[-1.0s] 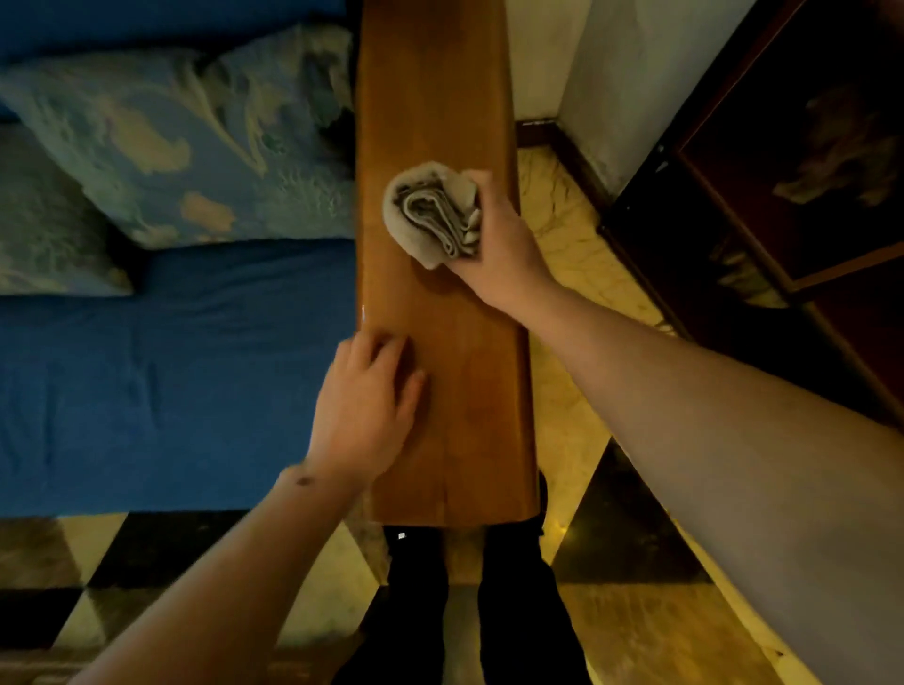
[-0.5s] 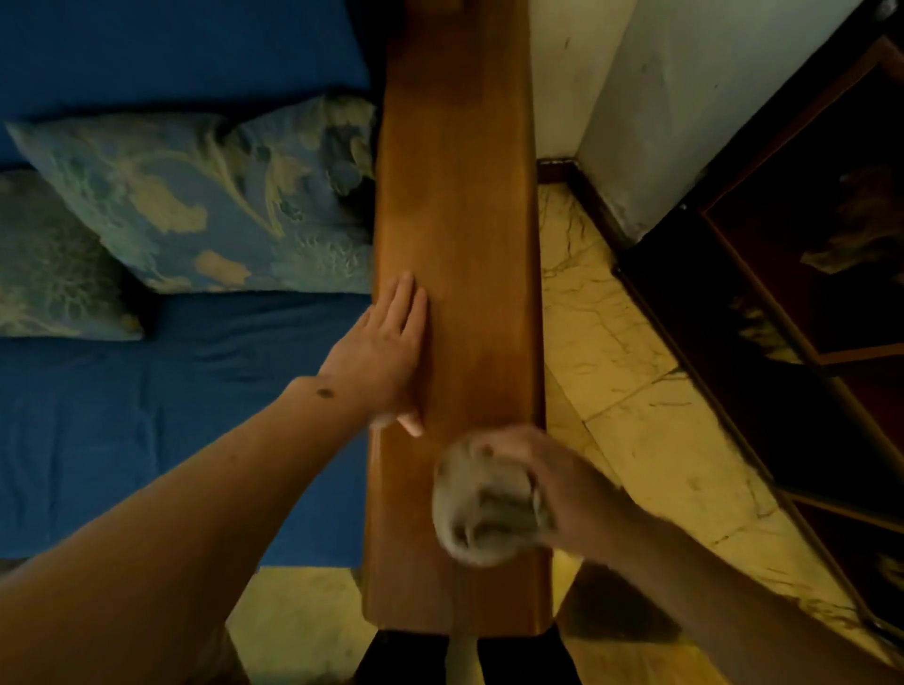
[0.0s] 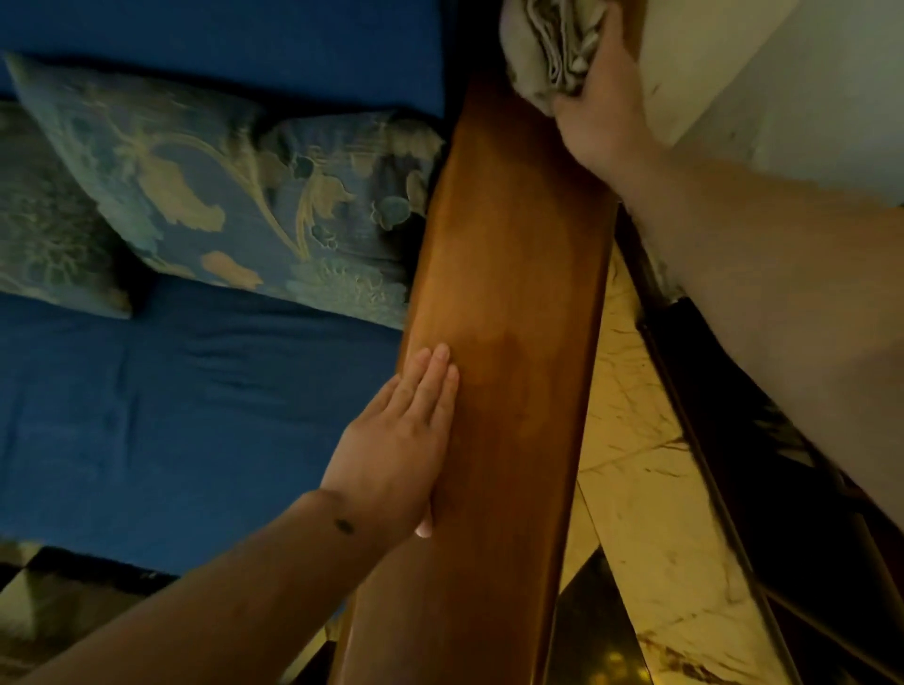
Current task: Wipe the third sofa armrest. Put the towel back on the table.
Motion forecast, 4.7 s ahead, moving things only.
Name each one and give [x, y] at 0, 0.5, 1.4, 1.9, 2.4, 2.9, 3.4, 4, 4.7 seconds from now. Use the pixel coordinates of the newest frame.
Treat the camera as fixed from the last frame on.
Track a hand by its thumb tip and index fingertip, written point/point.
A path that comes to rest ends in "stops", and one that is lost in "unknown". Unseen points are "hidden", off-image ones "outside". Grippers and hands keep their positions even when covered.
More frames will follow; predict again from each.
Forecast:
folded gray-beige towel: [551, 47] [454, 431] outside hidden hidden hidden hidden hidden hidden
left hand: [436, 517]/[445, 358] [395, 540]/[327, 442] unknown
right hand: [534, 85]/[582, 19] [468, 473]/[475, 407] outside unknown

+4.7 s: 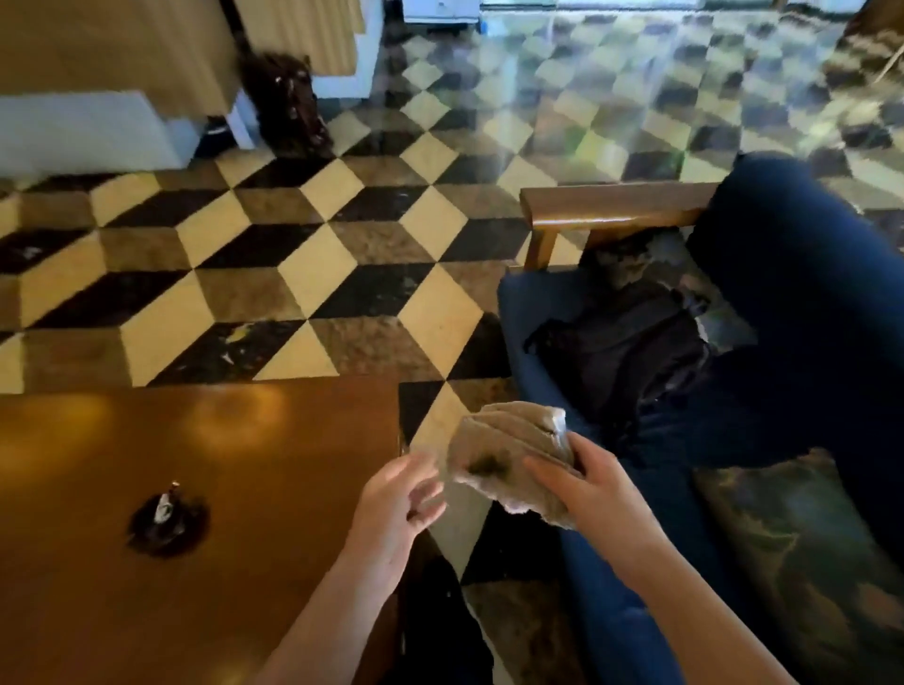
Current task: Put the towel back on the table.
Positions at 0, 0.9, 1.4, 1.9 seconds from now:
folded gray-beige towel: [514, 459] [310, 453] [354, 491] [361, 497]
left hand: [434, 456]/[430, 459] [301, 489]/[303, 489] [333, 526]/[334, 532] [339, 540]/[349, 542]
right hand: [523, 454]/[519, 452] [332, 426]/[315, 431] [364, 472]/[356, 479] [365, 475]/[366, 459]

